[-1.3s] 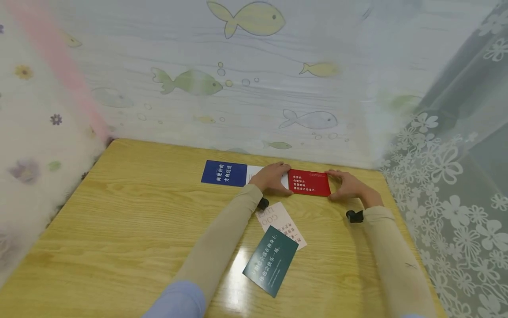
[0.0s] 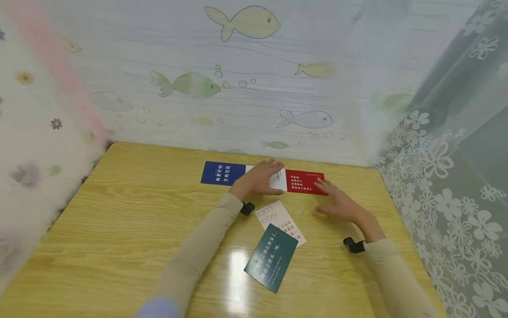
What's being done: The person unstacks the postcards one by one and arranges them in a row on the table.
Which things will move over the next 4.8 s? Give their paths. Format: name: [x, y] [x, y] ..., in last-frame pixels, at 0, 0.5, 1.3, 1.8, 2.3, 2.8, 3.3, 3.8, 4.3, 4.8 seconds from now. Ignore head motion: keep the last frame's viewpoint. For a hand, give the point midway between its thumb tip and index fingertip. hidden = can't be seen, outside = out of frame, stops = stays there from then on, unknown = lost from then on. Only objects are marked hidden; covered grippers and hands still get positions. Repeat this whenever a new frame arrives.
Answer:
dark green postcard: [271, 257] [271, 257] [259, 264] [240, 261] [240, 260] [241, 263] [242, 263] [241, 262] [239, 258] [237, 251]
left hand: [281, 179] [270, 207] [248, 288] [222, 270] [213, 258] [214, 261] [215, 262] [213, 260] [211, 256] [209, 250]
right hand: [312, 195] [290, 226] [274, 258] [266, 272] [265, 263] [264, 263] [263, 265] [261, 261] [260, 255] [260, 249]

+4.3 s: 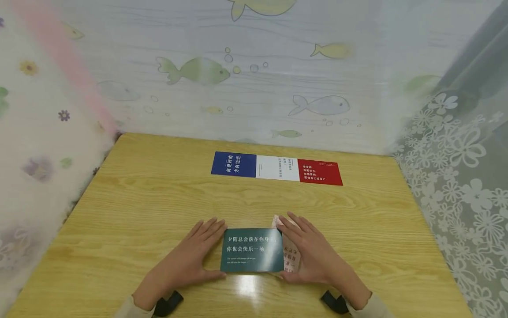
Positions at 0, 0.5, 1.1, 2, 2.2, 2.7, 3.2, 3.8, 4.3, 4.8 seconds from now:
dark green postcard: [252, 250] [250, 243] [247, 240] [236, 227] [235, 224] [231, 221] [224, 214] [215, 198] [209, 186] [203, 175]
left hand: [225, 249] [223, 243] [219, 239] [210, 226] [208, 223] [204, 221] [198, 214] [191, 200] [186, 187] [181, 175]
right hand: [274, 248] [274, 242] [272, 239] [261, 228] [259, 225] [254, 222] [247, 214] [236, 198] [229, 186] [222, 175]

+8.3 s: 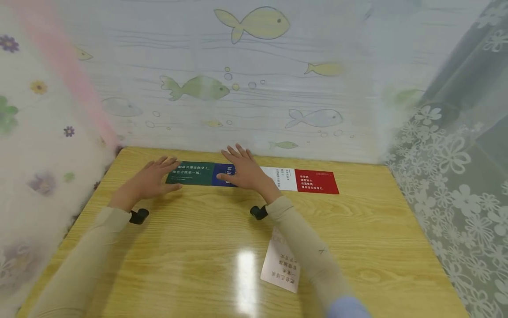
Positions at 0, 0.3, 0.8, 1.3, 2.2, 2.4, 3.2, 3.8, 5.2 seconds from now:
pale pink postcard: [282, 260] [282, 260] [282, 260] [283, 258] [270, 256] [269, 256] [269, 256] [269, 256] [275, 246]
left hand: [180, 174] [204, 188] [251, 245] [278, 296] [250, 270] [247, 262] [245, 254] [244, 258] [250, 246]
right hand: [218, 163] [238, 165] [272, 199] [278, 244] [288, 264] [292, 259] [292, 257] [290, 256] [296, 248]

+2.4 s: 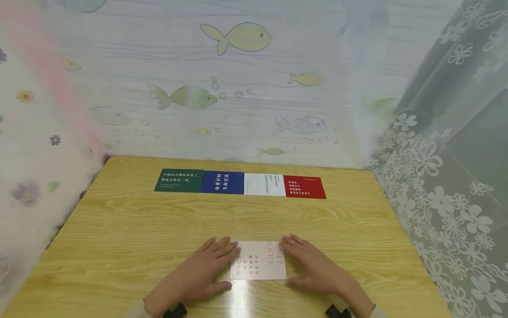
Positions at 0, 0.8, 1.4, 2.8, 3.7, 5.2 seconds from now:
pale pink postcard: [258, 261] [258, 260] [258, 261] [263, 251] [282, 243] [319, 224]
left hand: [235, 266] [234, 259] [232, 263] [238, 250] [257, 243] [295, 223]
right hand: [280, 262] [280, 260] [278, 259] [284, 251] [304, 243] [336, 228]

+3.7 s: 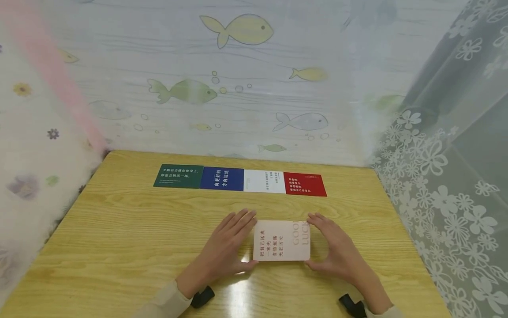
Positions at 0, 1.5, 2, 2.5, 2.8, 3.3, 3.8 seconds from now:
pale pink postcard: [282, 240] [319, 222] [327, 209] [336, 200] [339, 195] [346, 189] [348, 189]
left hand: [256, 240] [295, 221] [306, 207] [315, 198] [320, 195] [326, 189] [329, 188]
right hand: [304, 241] [336, 226] [344, 212] [350, 202] [353, 198] [358, 193] [360, 191]

